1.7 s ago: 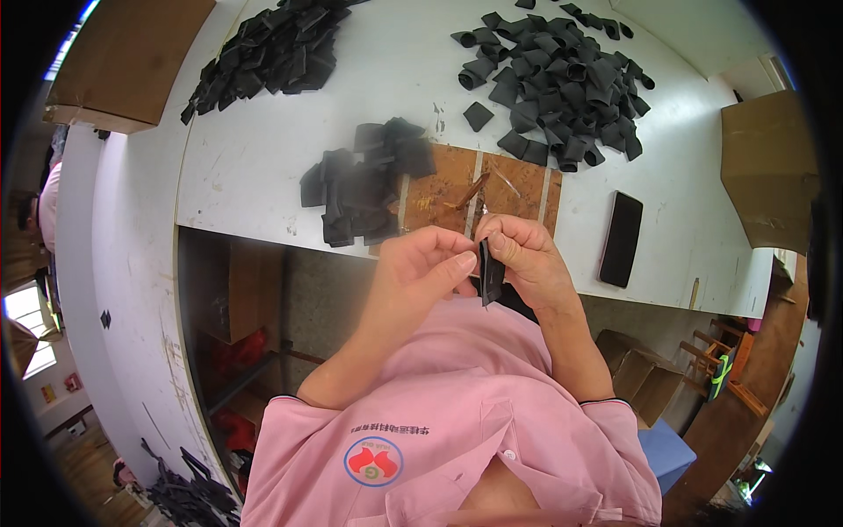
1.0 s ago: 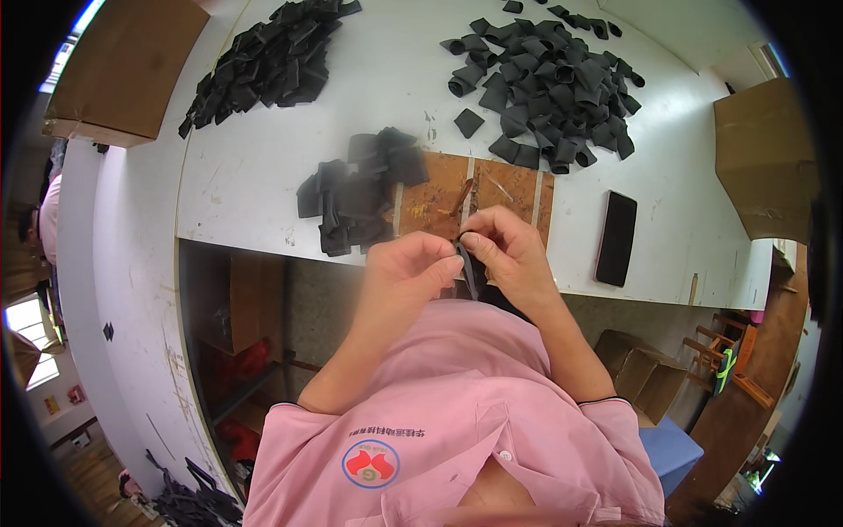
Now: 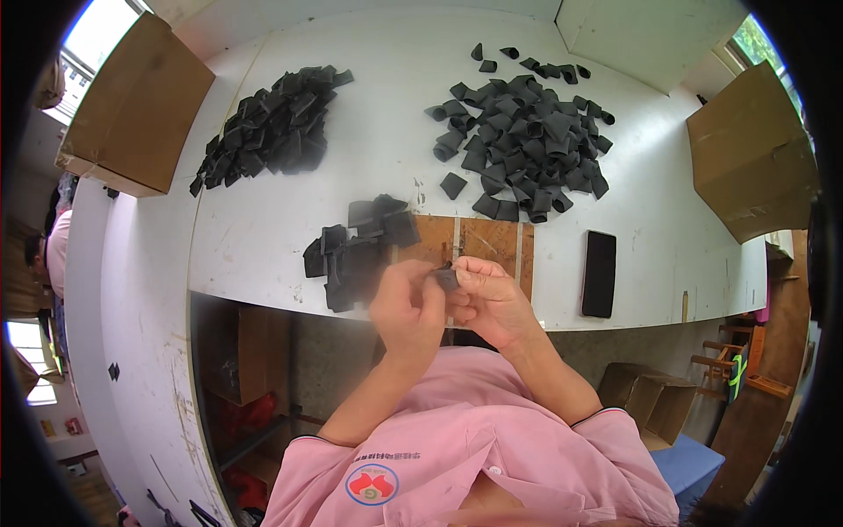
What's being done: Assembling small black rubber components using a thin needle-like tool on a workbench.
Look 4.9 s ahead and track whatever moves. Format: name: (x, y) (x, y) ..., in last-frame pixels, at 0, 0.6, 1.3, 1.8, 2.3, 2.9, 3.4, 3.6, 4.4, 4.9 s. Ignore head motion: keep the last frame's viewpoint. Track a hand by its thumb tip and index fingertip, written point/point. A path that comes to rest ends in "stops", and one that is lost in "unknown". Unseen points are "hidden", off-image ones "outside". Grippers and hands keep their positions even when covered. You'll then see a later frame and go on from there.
black fabric sleeve: (445, 278) (435, 255) (421, 254) (441, 254) (441, 250) (498, 196) hidden hidden hidden hidden
black fabric sleeve: (402, 229) (402, 229) (402, 229) (402, 229) (402, 229) (402, 229) (402, 229) (402, 229) (466, 265) (475, 287)
left hand: (425, 278)/(423, 269) (417, 252)/(412, 227) (388, 253)/(395, 253) (428, 254)/(435, 239) (437, 250)/(437, 240) (410, 496)/(499, 447) (440, 524)/(478, 491) (471, 435)/(476, 406) (439, 335)/(439, 320) (447, 285)/(448, 275)
right hand: (458, 265)/(457, 283) (446, 241)/(448, 254) (454, 264)/(453, 248) (450, 265)/(454, 249) (444, 258)/(451, 249) (526, 188)/(504, 201) (480, 220)/(474, 232) (430, 209)/(438, 210) (480, 260)/(497, 211) (475, 295)/(481, 284)

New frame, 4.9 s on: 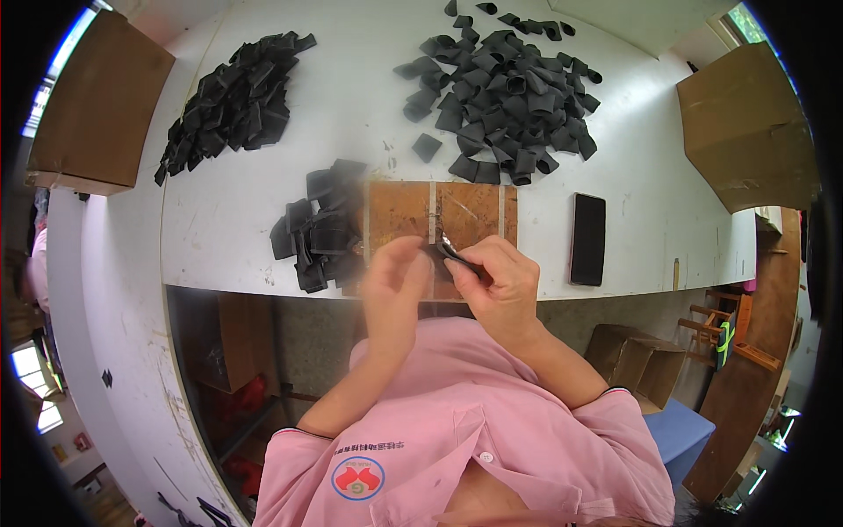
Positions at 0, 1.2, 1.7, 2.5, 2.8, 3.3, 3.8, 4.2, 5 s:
black fabric sleeve: (454, 261) (428, 260) (402, 229) (385, 222) (378, 219) (402, 221) (411, 234) hidden hidden
black fabric sleeve: (320, 184) (320, 184) (320, 184) (320, 184) (320, 184) (320, 184) (320, 184) (318, 185) (442, 244)
left hand: (423, 258)/(424, 247) (422, 270)/(418, 248) (377, 233)/(385, 205) (410, 227)/(407, 207) (337, 216)/(351, 216) (398, 235)/(394, 214) (423, 242)/(411, 224) (308, 178)/(293, 170) (425, 272)/(417, 251)
right hand: (455, 268)/(461, 256) (443, 255)/(442, 250) (413, 197)/(422, 230) (419, 217)/(430, 206) (410, 233)/(423, 215) (422, 234)/(430, 220) (430, 242)/(434, 224) (498, 132)/(486, 154) (447, 233)/(432, 243)

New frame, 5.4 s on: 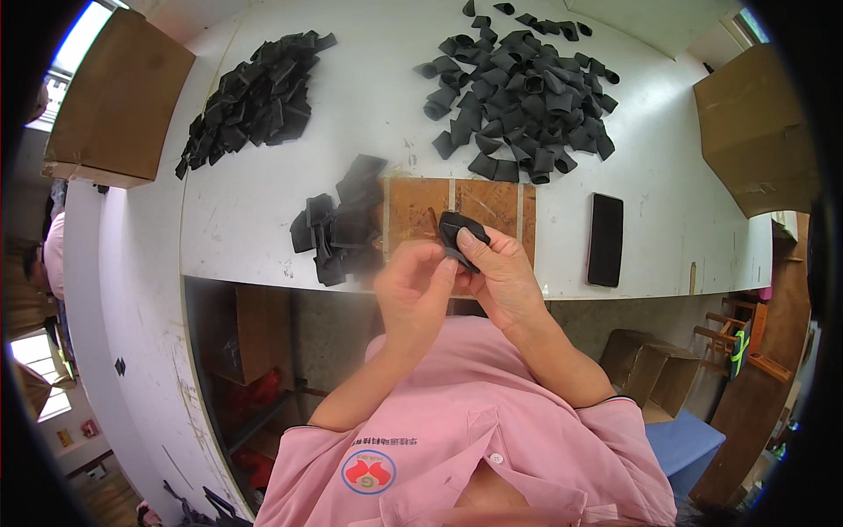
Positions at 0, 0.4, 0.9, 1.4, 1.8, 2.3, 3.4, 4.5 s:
black fabric sleeve: (462, 240) (446, 234) (443, 263) (433, 230) (416, 221) (410, 224) hidden hidden
black fabric sleeve: hidden hidden hidden hidden hidden hidden (368, 169) (429, 245)
left hand: (452, 264)/(447, 256) (451, 261)/(446, 256) (427, 258)/(424, 245) (402, 231)/(406, 202) (383, 212)/(388, 203) (381, 223)/(389, 219) (356, 162)/(355, 156) (410, 240)/(413, 242)
right hand: (465, 231)/(450, 236) (454, 263)/(461, 248) (464, 253)/(460, 265) (432, 206)/(438, 223) (425, 244)/(443, 213) (448, 231)/(445, 217) (480, 217)/(477, 217) (455, 267)/(451, 249)

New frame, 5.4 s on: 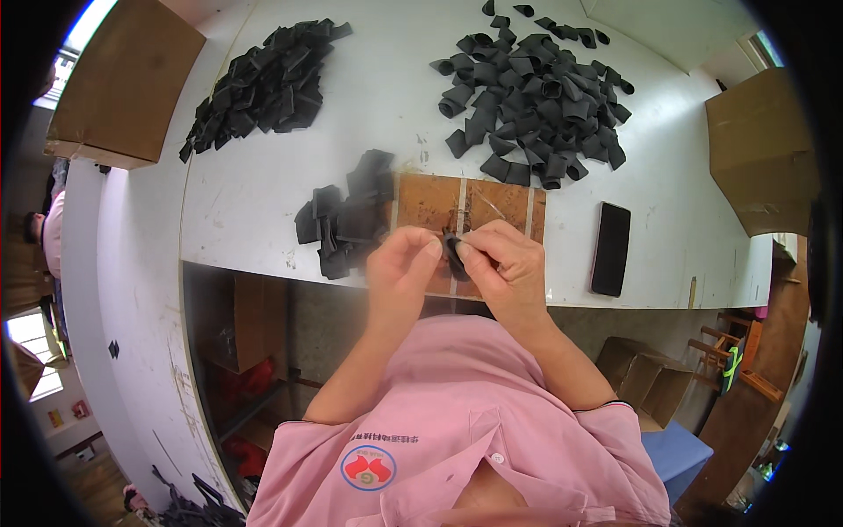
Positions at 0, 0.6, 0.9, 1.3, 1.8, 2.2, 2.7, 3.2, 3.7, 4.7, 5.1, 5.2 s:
black fabric sleeve: (456, 257) (462, 259) (459, 255) (444, 225) (443, 225) (430, 225) (435, 226) (436, 222) (488, 222) (512, 192) hidden hidden
heap of open black sleeves: (539, 107) (539, 107) (539, 107) (539, 107) (539, 107) (539, 107) (539, 107) (539, 107) (539, 107) (539, 107) (527, 82) (535, 70)
left hand: (439, 250)/(439, 252) (450, 266)/(446, 242) (445, 256)/(444, 247) (409, 218)/(424, 202) (428, 229)/(421, 196) (401, 220)/(410, 216) (430, 234)/(430, 211) (434, 226)/(429, 219) (437, 278)/(418, 226) (493, 329)/(499, 323) (714, 319)/(686, 354) (729, 290)/(721, 314)
right hand: (466, 252)/(464, 250) (475, 251)/(473, 246) (474, 249)/(470, 253) (456, 197)/(462, 229) (452, 206)/(455, 225) (439, 245)/(459, 214) (458, 237)/(464, 218) (449, 236)/(459, 227) (502, 231)/(497, 257) (523, 207)/(517, 191) (506, 120)/(494, 99) (523, 96)/(512, 75)

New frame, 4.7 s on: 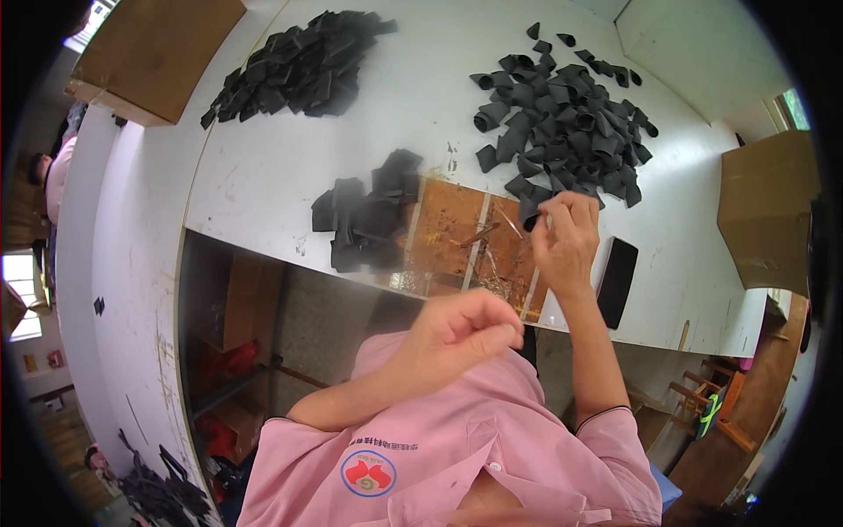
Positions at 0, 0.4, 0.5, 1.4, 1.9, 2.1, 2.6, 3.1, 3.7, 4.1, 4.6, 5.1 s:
black fabric sleeve: hidden hidden hidden hidden hidden hidden hidden hidden (459, 238) (460, 257) (473, 262) (470, 227)
heap of open black sleeves: (568, 132) (559, 104) (568, 94) (593, 108) stops
left hand: (508, 332)/(514, 327) (723, 333)/(697, 364) (735, 312)/(727, 333) (584, 409)/(603, 393) (408, 268)/(415, 254) (376, 245)/(382, 228) (380, 236)/(383, 233) (388, 209)/(388, 208) (441, 239)/(441, 244) (449, 250)/(446, 240) (445, 254)/(453, 239) (444, 219)/(451, 200)
right hand: (541, 222)/(539, 205) (532, 137)/(524, 115) (551, 117)/(544, 95) (504, 283)/(499, 275) (469, 291)/(464, 282) (460, 287)/(454, 278) (460, 285)/(454, 278) (464, 292)/(462, 287) (457, 274)/(462, 262) (473, 258)/(477, 251) (493, 248)/(491, 270) (487, 199)/(484, 225)

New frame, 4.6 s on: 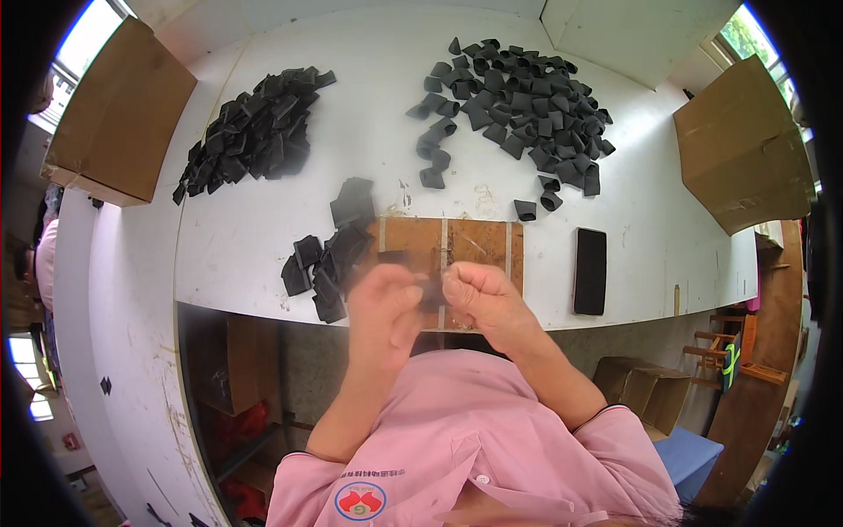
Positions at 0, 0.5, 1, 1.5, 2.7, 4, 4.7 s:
black fabric sleeve: (432, 292) (420, 262) (417, 265) (412, 268) hidden hidden hidden
black fabric sleeve: (393, 260) hidden hidden hidden (455, 308) (419, 269) (426, 257)
left hand: (406, 291)/(410, 276) (394, 260)/(398, 242) (415, 257)/(417, 238) (380, 269)/(385, 263) (427, 316)/(434, 302) (384, 270)/(397, 247) (405, 258)/(397, 231)
right hand: (446, 276)/(449, 296) (428, 233)/(433, 257) (439, 252)/(447, 240) (434, 270)/(443, 264) (463, 293)/(454, 299) (432, 236)/(440, 267) (430, 244)/(438, 257)

